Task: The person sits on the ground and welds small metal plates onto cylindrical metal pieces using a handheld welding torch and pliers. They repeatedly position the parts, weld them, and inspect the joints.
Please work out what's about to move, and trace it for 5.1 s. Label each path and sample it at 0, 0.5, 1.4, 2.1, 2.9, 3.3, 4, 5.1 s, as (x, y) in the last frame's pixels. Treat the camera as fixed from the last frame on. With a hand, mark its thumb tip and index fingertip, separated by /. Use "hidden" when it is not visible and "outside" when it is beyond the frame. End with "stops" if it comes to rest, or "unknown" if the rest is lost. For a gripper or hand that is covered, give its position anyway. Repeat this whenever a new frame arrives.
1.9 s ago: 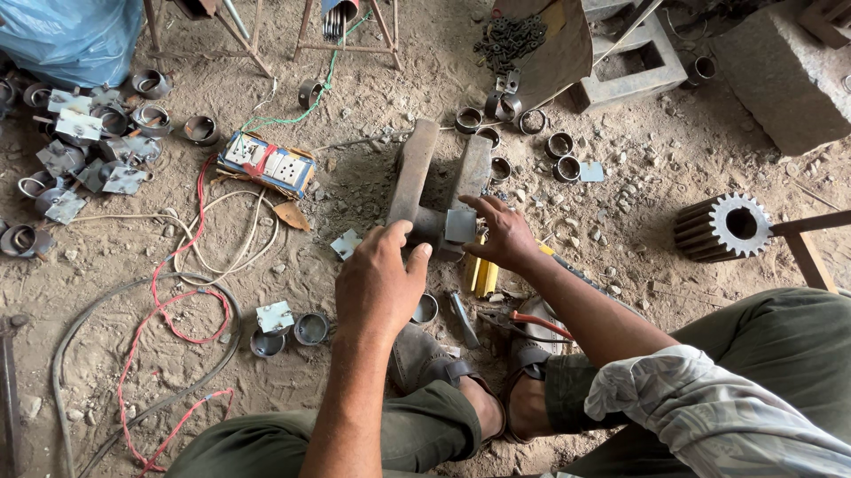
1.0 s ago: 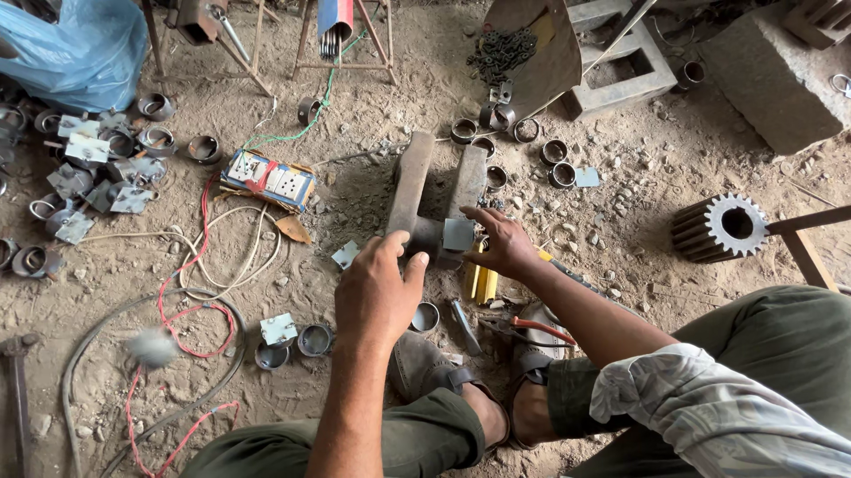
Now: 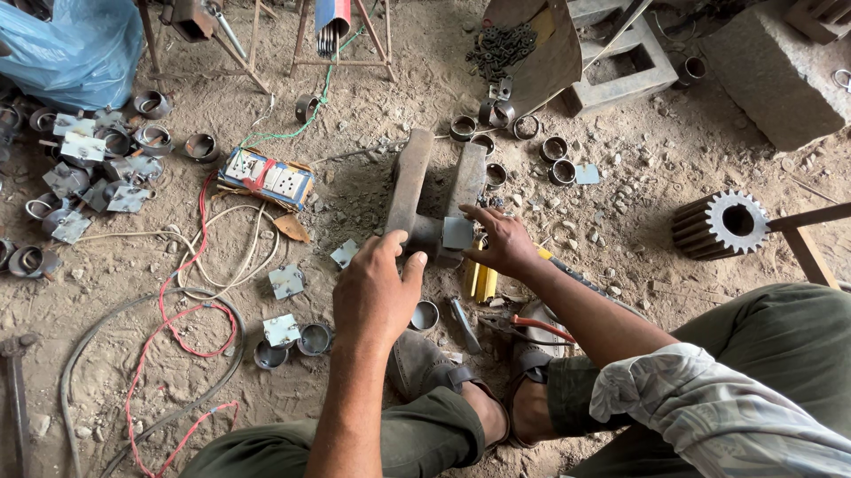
red-handled pliers: (523, 328) (523, 328) (522, 324) (482, 285) (463, 249) (454, 254) stops
yellow and black welding electrode holder: (566, 271) (566, 271) (566, 271) (566, 271) (558, 232) (517, 275) (500, 278) (498, 279)
left hand: (420, 254)/(399, 237) (418, 255)/(398, 237) (442, 291)/(431, 282) (461, 296)/(455, 314) (444, 271)/(426, 287) (445, 275)/(425, 290) (442, 277)/(422, 290) (439, 284)/(416, 286)
right hand: (468, 255)/(462, 208) (470, 261)/(471, 203) (512, 333)/(521, 323) (497, 284)/(486, 282) (554, 249)/(562, 236) (524, 270)/(507, 267) (484, 297)/(501, 282) (482, 297)/(499, 283)

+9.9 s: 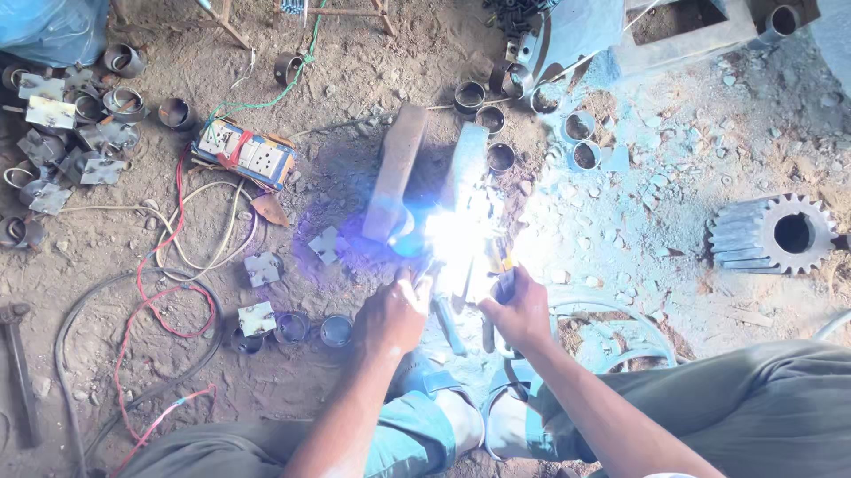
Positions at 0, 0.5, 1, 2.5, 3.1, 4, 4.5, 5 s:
yellow and black welding electrode holder: (503, 276) (503, 272) (503, 272) (501, 241) (504, 243) (499, 248) (501, 250) (507, 245)
right hand: (481, 299)/(500, 283) (481, 293)/(503, 270) (481, 297)/(500, 273) (476, 260)/(498, 252) (479, 265)/(494, 247) (472, 268)/(492, 259) (474, 269)/(494, 261) (480, 263)/(499, 259)

